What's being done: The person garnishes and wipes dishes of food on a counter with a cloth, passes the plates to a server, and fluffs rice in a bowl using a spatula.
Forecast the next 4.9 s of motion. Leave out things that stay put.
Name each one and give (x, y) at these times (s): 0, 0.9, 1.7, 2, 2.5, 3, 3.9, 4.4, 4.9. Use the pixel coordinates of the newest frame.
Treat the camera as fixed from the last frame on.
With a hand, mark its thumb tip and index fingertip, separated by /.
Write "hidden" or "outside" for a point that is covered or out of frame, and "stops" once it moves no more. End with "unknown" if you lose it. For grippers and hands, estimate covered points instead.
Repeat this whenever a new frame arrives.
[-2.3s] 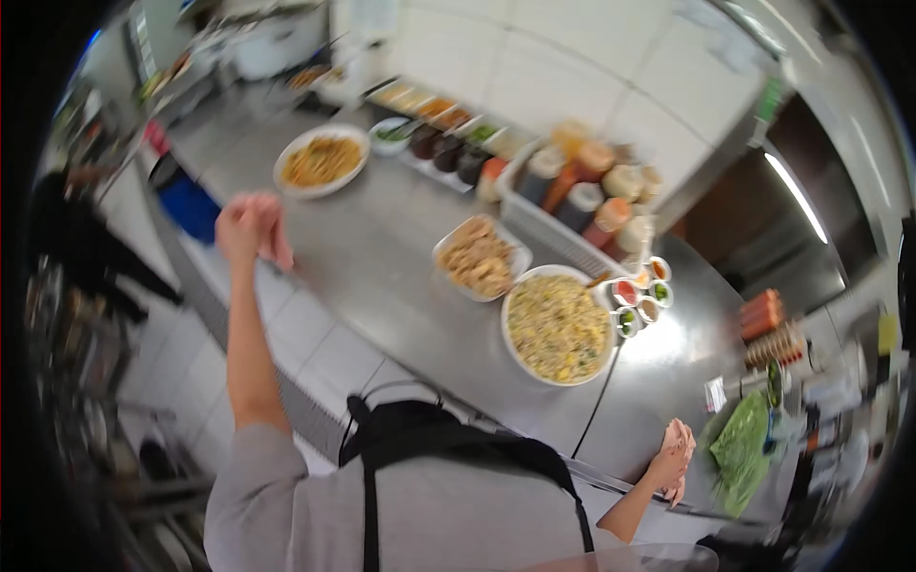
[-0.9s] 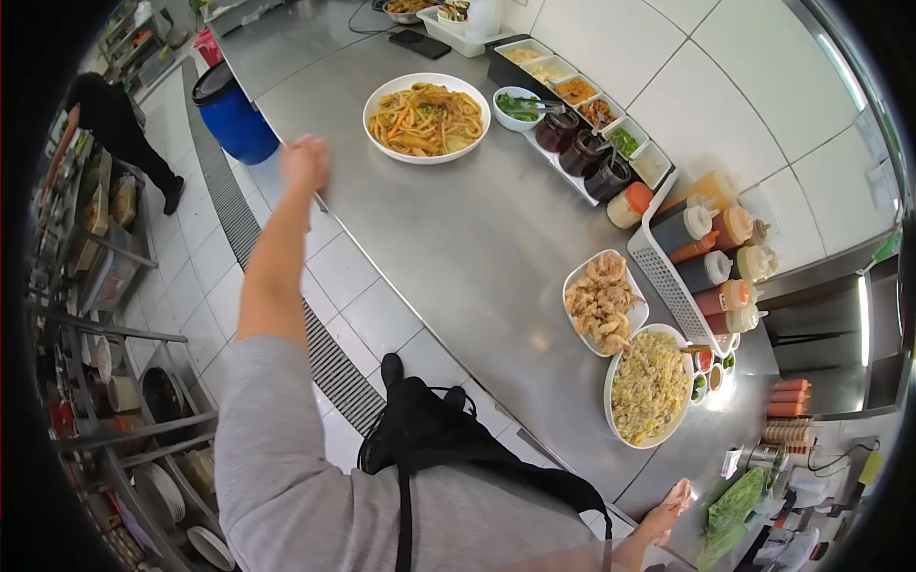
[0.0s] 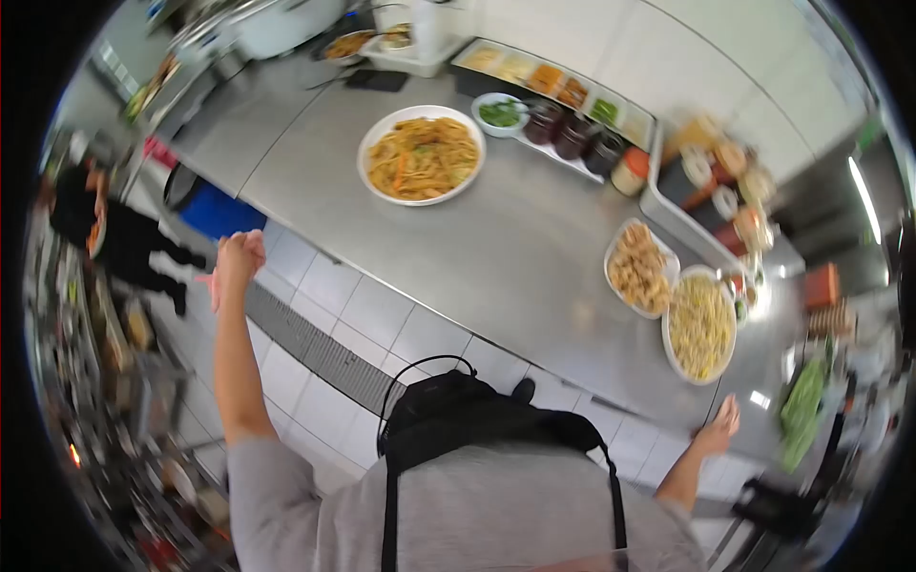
salmon-pink cloth: (218, 277) (552, 252) (580, 266) (580, 266) (580, 266) (580, 266) (580, 266) (612, 222) (649, 267)
pale peach cloth: (723, 420) (748, 408) (724, 329) stops
square white dish of orange glazed food: (97, 236) (97, 236) (97, 236) (97, 236) (97, 236) (97, 236) (290, 127) (335, 185) (513, 237)
left hand: (244, 252)/(245, 244) (597, 279)/(603, 267) (582, 329)/(578, 320) (570, 312)/(565, 308) (613, 328)/(606, 328) (448, 256)/(432, 242) (319, 122)/(315, 120) (370, 200)/(371, 198) (550, 265)/(542, 253)
right hand: (726, 406)/(731, 400) (761, 400)/(762, 400) (740, 311)/(746, 306) (723, 349)/(726, 346) (689, 341)/(683, 341) (577, 303)/(577, 296) (559, 259)/(563, 244) (609, 249)/(615, 241) (671, 257)/(665, 253)

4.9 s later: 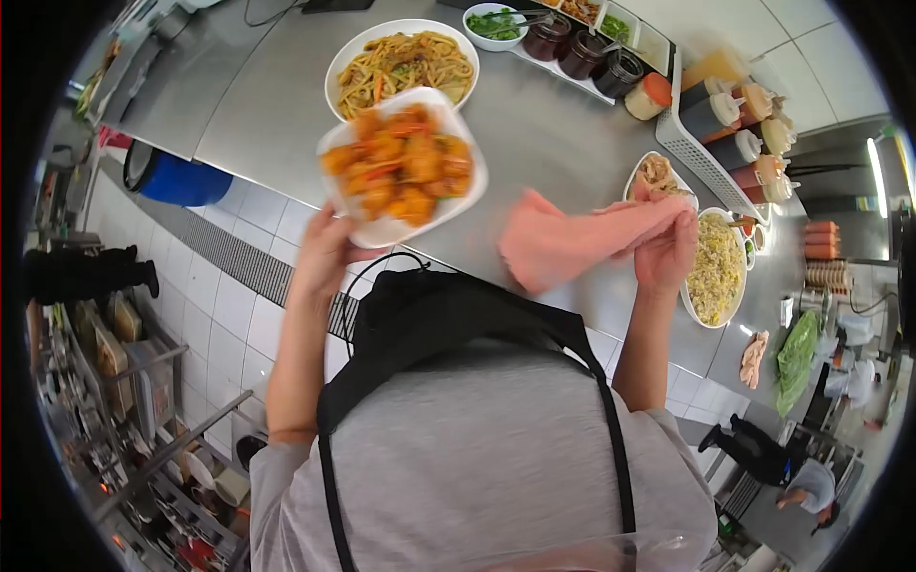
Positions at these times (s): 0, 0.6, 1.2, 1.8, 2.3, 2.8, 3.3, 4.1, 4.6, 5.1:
salmon-pink cloth: (572, 239) (562, 261) (571, 248) (561, 250) (565, 241) (564, 244) (553, 240) (568, 217) stops
square white dish of orange glazed food: (402, 166) (521, 151) (528, 149) (536, 149) (527, 154) (524, 166) (527, 162) (522, 160) (502, 132) (507, 142)
small metal tongs: (524, 17) (524, 17) (524, 17) (524, 17) (524, 17) (524, 17) (524, 17) (524, 17) (506, 17) outside
left hand: (358, 216)/(363, 191) (498, 182)/(491, 166) (500, 184)/(494, 165) (497, 187)/(487, 168) (480, 182)/(475, 167) (446, 199)/(437, 173) (477, 200)/(458, 169) (457, 201)/(442, 176) (450, 188)/(440, 170) (483, 189)/(450, 166)
right hand: (680, 214)/(666, 202) (553, 213)/(550, 194) (580, 205)/(571, 191) (543, 229)/(537, 211) (554, 196)/(558, 196) (553, 213)/(556, 211) (554, 204)/(554, 200) (624, 79)/(636, 69) (518, 20)/(514, 13) outside

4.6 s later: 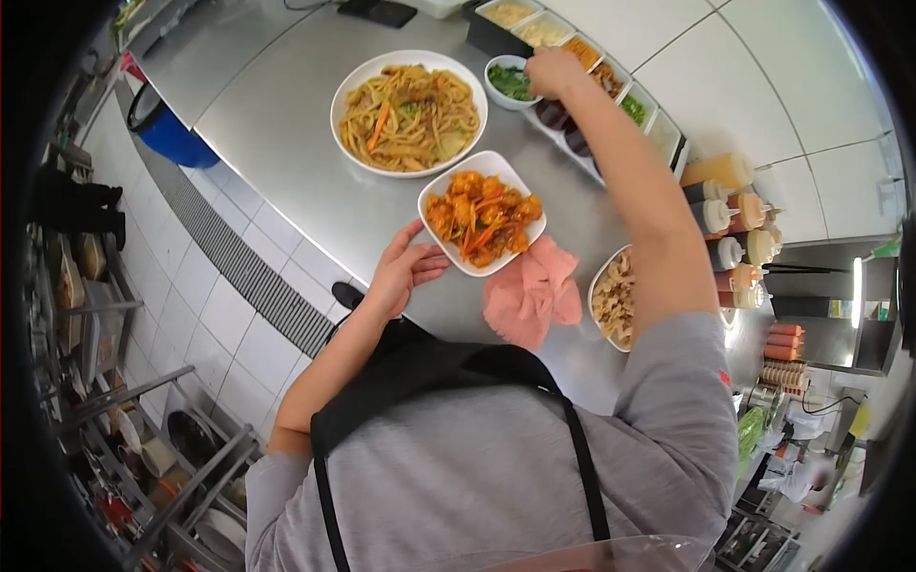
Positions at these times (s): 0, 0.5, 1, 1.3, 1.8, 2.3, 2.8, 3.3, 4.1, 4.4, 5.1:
small metal tongs: (527, 74) (559, 42) (549, 93) (573, 191) (570, 207) (521, 180) (531, 237) (522, 223) (532, 220) (516, 230) (484, 223)
left hand: (423, 243)/(418, 219) (454, 251)/(429, 218) stops
right hand: (538, 83)/(536, 74) (567, 63)/(580, 43) (551, 100)/(565, 71) (597, 212)/(594, 179) (595, 227)/(595, 199) (548, 200)/(551, 167) (551, 254)/(564, 228) (550, 243)/(543, 209) (550, 238)/(544, 213) (538, 256)/(533, 244) (516, 231)/(511, 200)

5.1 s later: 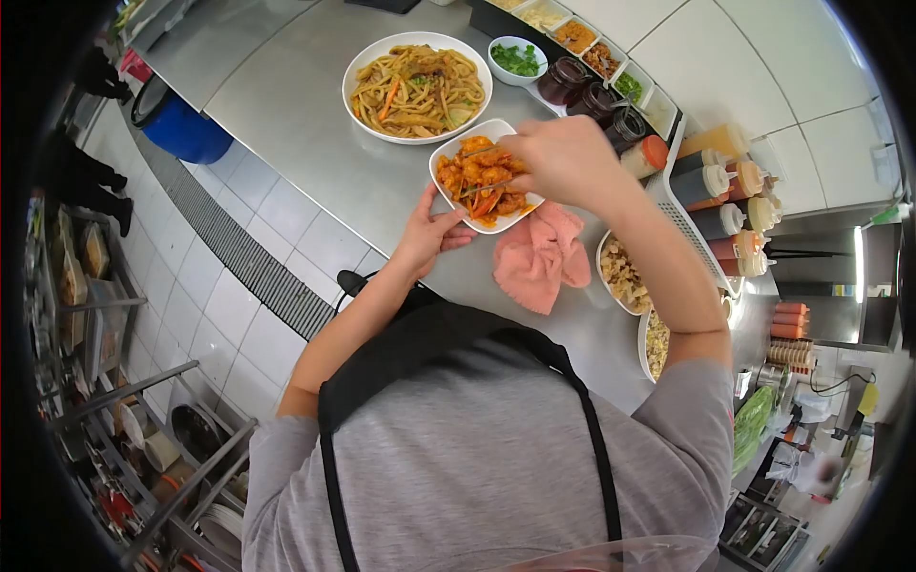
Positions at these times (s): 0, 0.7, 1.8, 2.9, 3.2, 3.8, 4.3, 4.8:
salmon-pink cloth: (541, 257) (541, 257) (541, 257) (558, 244) (561, 244) (553, 243) (544, 244) (544, 244)
small metal tongs: (494, 174) (465, 150) (579, 200) (558, 294) (564, 275) (647, 203) outside outside
left hand: (463, 210)/(441, 182) (463, 211)/(440, 182) (457, 256)/(463, 245) (544, 251)/(547, 254) (552, 251)/(556, 251) (538, 278)/(544, 271) (525, 271)/(536, 266) (465, 244)/(465, 226)
right hand: (525, 180)/(520, 151) (494, 172)/(490, 153) (587, 228)/(577, 233) (563, 320)/(571, 298) (557, 297)/(577, 283) (650, 237)/(673, 204) outside (583, 7)/(593, 11)

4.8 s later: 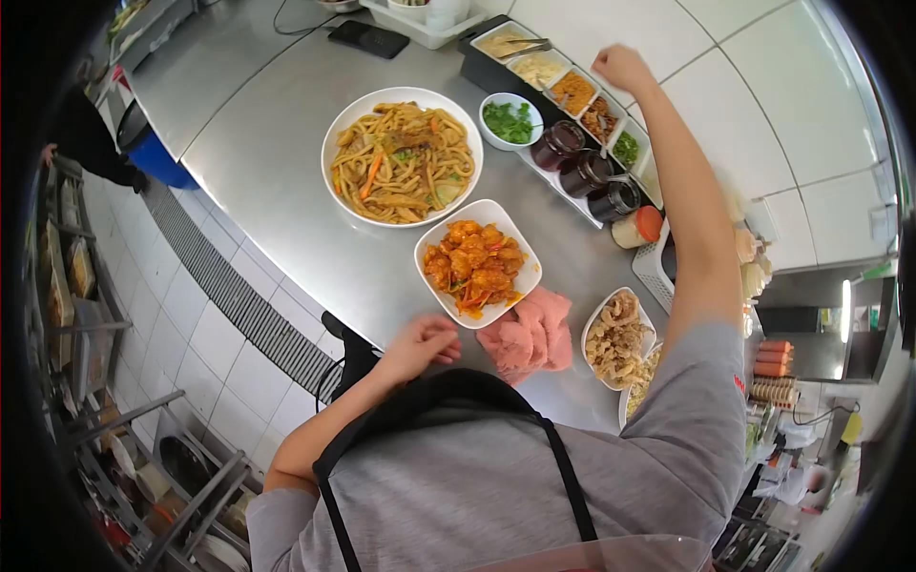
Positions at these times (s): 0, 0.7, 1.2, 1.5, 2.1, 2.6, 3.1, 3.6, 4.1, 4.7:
square white dish of orange glazed food: (478, 263) (524, 217) (531, 202) stops
metal sauce spoon: (534, 126) (578, 127) (607, 141) (594, 171) (589, 193) (584, 127) hidden hidden hidden hidden
small metal garnish spoon: hidden hidden hidden hidden hidden hidden (551, 87) (572, 98) (581, 92) (585, 92)
left hand: (452, 336)/(452, 313) (505, 256)/(477, 227) (503, 249)/(474, 226) (489, 259)/(474, 237) (493, 253)/(481, 234) (499, 246)/(494, 230) stops
right hand: (587, 63)/(597, 65) (598, 118)/(596, 119) (654, 148)/(645, 145) (652, 172)/(641, 168) (643, 189)/(638, 183) (605, 123)/(608, 130) (566, 99)/(573, 97) (579, 103)/(587, 101) (597, 92)/(595, 90) (594, 98)/(595, 95)

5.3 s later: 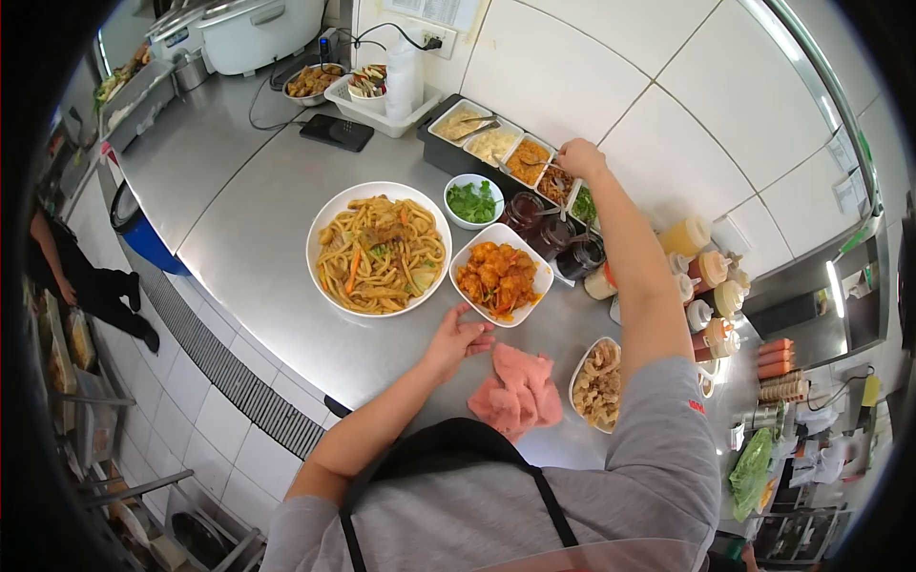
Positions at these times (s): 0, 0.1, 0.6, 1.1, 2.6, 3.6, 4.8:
salmon-pink cloth: (515, 389) (515, 389) (515, 389) (515, 389) (515, 389) (511, 394) (536, 366)
square white dish of orange glazed food: (501, 276) (501, 276) (501, 276) (501, 276) (501, 275) (460, 338) (460, 336)
small metal garnish spoon: (541, 163) (538, 161) (545, 162) (560, 188) (550, 172) hidden hidden
left hand: (480, 324)/(471, 306) (478, 323)/(471, 306) (478, 325)/(471, 306) (479, 325)/(472, 305) (489, 310)/(466, 286) (440, 380)/(421, 344) (445, 375)/(423, 344)
right hand: (563, 162)/(564, 158) (559, 167)/(559, 163) (556, 162)/(557, 163) (592, 202)/(578, 194) (562, 173)/(560, 172) (522, 419)/(527, 410) (521, 343)/(509, 339)

